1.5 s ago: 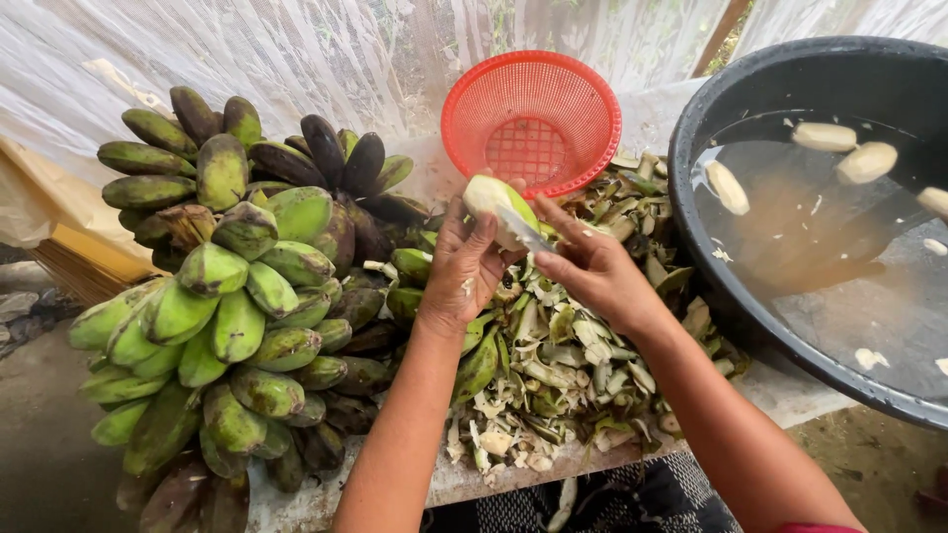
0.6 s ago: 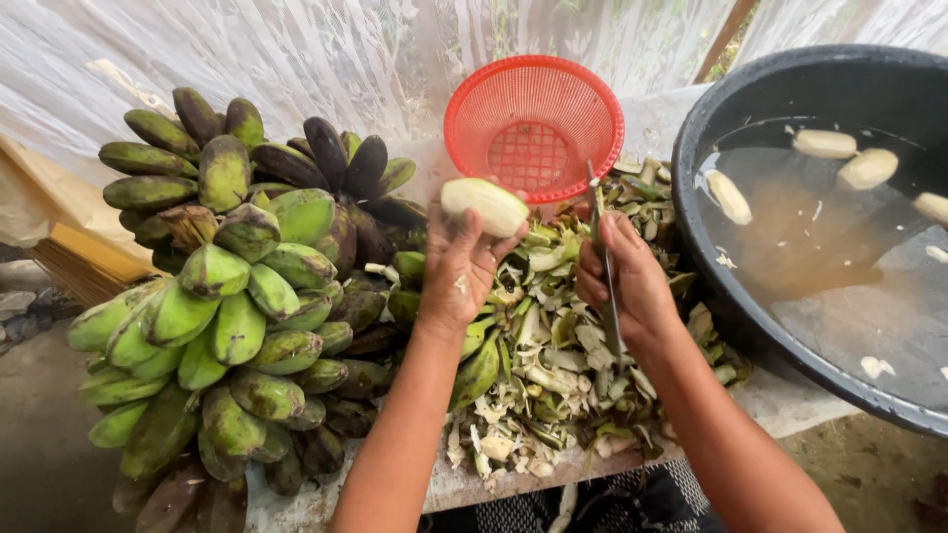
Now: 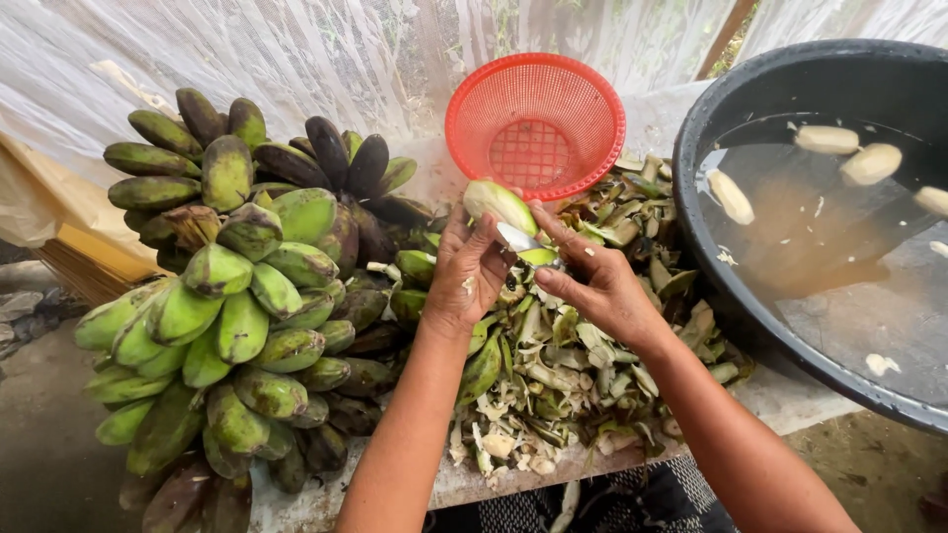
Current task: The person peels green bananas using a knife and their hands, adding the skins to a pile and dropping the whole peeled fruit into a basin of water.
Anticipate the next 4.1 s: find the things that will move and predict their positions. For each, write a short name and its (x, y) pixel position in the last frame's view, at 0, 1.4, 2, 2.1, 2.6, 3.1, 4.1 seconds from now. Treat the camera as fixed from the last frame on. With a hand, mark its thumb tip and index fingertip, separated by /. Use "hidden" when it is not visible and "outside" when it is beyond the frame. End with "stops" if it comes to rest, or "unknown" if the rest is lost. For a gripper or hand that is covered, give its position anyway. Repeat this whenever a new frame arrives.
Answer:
short banana, partly to fully peeled: (501, 209) (527, 219) (533, 227) (532, 226) (544, 231) (549, 240) (524, 218)
metal kitchen knife: (554, 262) (568, 265) (570, 260) (569, 259) (589, 270) (594, 271) (608, 284)
left hand: (485, 215)/(492, 187) (529, 240)/(527, 200) (541, 250)/(535, 211) (540, 250)/(533, 210) (551, 252)/(548, 214) (562, 270)/(556, 213) (502, 219)/(510, 200)
right hand: (537, 276)/(535, 212) (553, 270)/(561, 198) (557, 253)/(545, 205) (558, 254)/(544, 206) (581, 228)/(556, 214) (597, 223)/(568, 227) (591, 247)/(596, 202)

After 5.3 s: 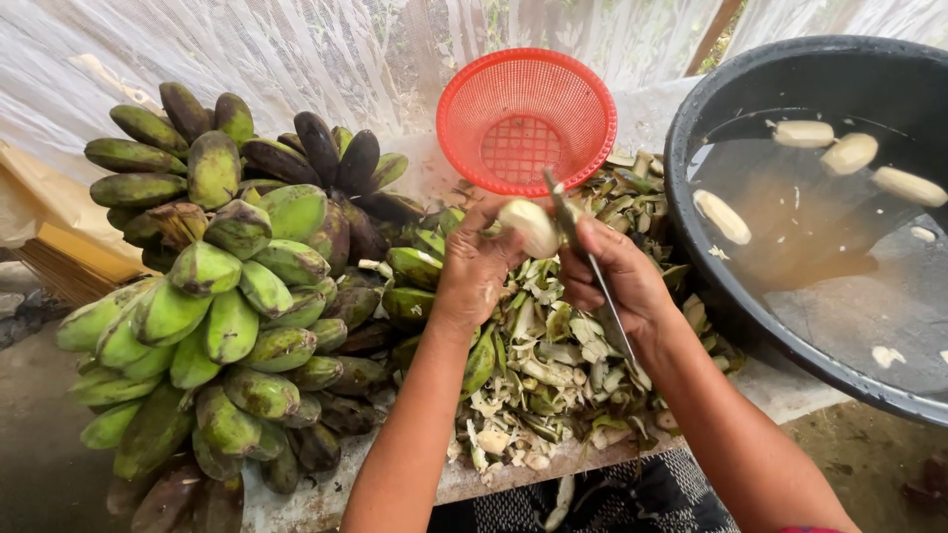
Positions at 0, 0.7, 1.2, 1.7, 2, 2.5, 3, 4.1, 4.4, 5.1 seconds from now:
short banana, partly to fully peeled: (527, 228) (502, 207) (519, 224) (515, 224) (513, 221) (510, 219) (507, 222) (525, 234) (525, 238) (533, 238)
metal kitchen knife: (594, 269) (600, 268) (572, 259) (572, 263) (588, 286) (571, 282) (552, 284) (562, 280) (559, 275) (609, 282)
left hand: (519, 236)/(518, 205) (476, 213)/(481, 188) (496, 227)/(497, 200) (498, 228)/(497, 199) (487, 221)/(496, 199) (484, 222)/(492, 196) (491, 222)/(511, 201) (530, 254)/(521, 218) (543, 260)/(525, 223) (525, 244)/(526, 210)
right hand: (592, 224)/(559, 214) (583, 257)/(602, 192) (563, 251)/(551, 218) (562, 255)/(552, 217) (572, 264)/(556, 217) (564, 255)/(547, 216) (533, 279)/(538, 220) (549, 279)/(535, 219) (547, 269)/(534, 224) (614, 241)/(578, 229)

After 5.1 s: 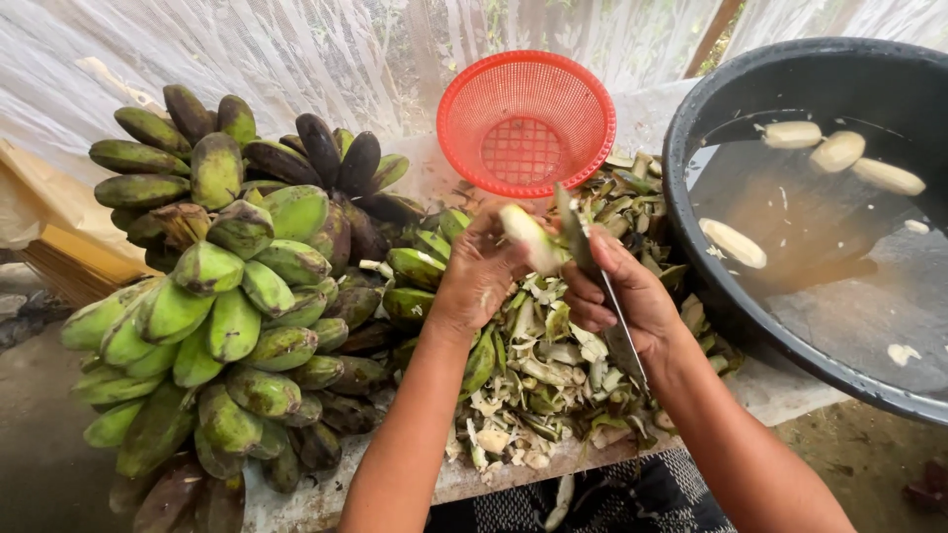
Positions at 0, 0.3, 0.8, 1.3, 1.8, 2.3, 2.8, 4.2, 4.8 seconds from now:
short banana, partly to fully peeled: (529, 238) (499, 216) (508, 230) (490, 214) (502, 218) (519, 232) (510, 225) (524, 258) (511, 240)
metal kitchen knife: (604, 281) (604, 268) (554, 271) (625, 288) (557, 278) (612, 282) (557, 292) (574, 267) (563, 279)
left hand: (521, 244)/(522, 211) (484, 225)/(493, 185) (507, 245)/(497, 212) (461, 211)/(485, 179) (482, 220)/(498, 182) (496, 227)/(517, 193) (481, 217)/(512, 196) (508, 233)/(536, 218) (486, 219)/(520, 195)
right hand: (608, 241)/(573, 229) (594, 257)/(586, 220) (542, 262)/(528, 224) (611, 242)/(581, 232) (535, 293)/(533, 223) (612, 234)/(585, 224) (532, 305)/(541, 220) (561, 259)/(548, 215) (543, 282)/(557, 202)

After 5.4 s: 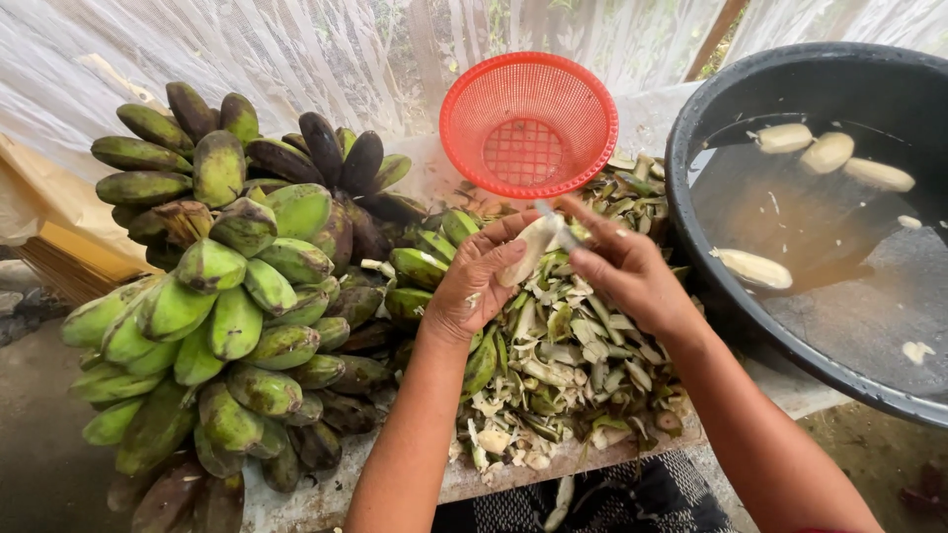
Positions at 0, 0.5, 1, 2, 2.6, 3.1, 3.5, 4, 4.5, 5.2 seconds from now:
short banana, partly to fully peeled: (527, 249) (531, 253) (539, 247) (537, 256) (513, 236) (515, 228) (514, 228) (520, 242) stops
metal kitchen knife: (587, 262) (611, 281) (583, 276) (609, 280) (619, 296) (560, 291) (560, 282) (616, 248) (551, 296) (551, 288)
left hand: (522, 243)/(537, 214) (519, 249)/(541, 215) (532, 250)/(537, 208) (522, 261)/(539, 226) (486, 218)/(527, 196) (496, 221)/(518, 186) (495, 221)/(518, 189) (512, 232)/(530, 198) (495, 219)/(517, 197) (500, 224)/(516, 203)
right hand: (571, 258)/(564, 201) (593, 240)/(564, 214) (571, 286)/(570, 208) (598, 281)/(575, 220) (610, 261)/(567, 245) (545, 300)/(527, 250) (545, 291)/(525, 243) (579, 235)/(571, 193) (527, 314)/(522, 245) (531, 290)/(522, 247)

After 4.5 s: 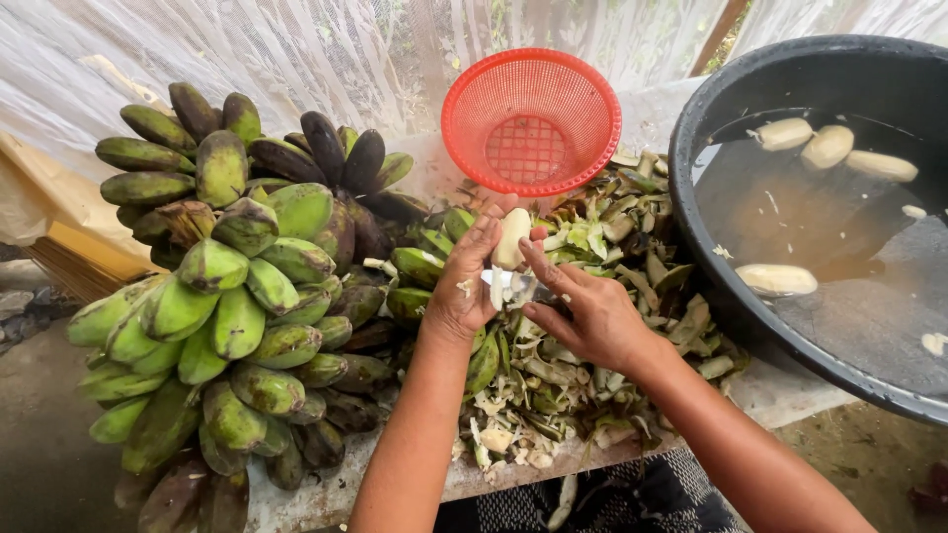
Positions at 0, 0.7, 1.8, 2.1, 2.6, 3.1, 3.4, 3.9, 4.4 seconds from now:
metal kitchen knife: (550, 295) (550, 286) (580, 246) (559, 278) (569, 263) (563, 274) (566, 303) (577, 252) (590, 244)
right hand: (526, 312)/(520, 243) (530, 288)/(521, 245) (564, 234)/(579, 255) (536, 278)/(549, 286) (551, 257)/(563, 268) (540, 273)/(555, 273) (531, 293)/(544, 293) (558, 246)/(574, 250) (568, 236)/(579, 231)

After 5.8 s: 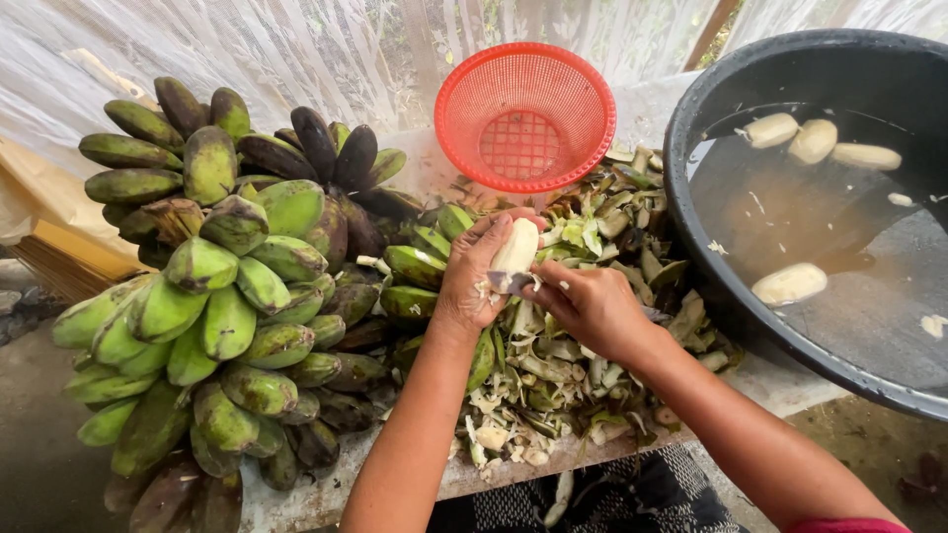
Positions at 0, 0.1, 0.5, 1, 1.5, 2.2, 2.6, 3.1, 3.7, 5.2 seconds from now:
metal kitchen knife: (560, 292) (573, 285) (582, 263) (568, 266) (577, 280) (579, 290) (580, 248) (596, 253) (583, 288) (573, 283)
right hand: (536, 289)/(543, 281) (548, 266)/(557, 269) (553, 264)/(558, 268) (539, 268)/(554, 269) (534, 281)/(549, 280) (536, 294)/(547, 291) (557, 245)/(574, 244) (570, 259)/(580, 262) (554, 277)/(565, 281) (549, 281)/(556, 279)

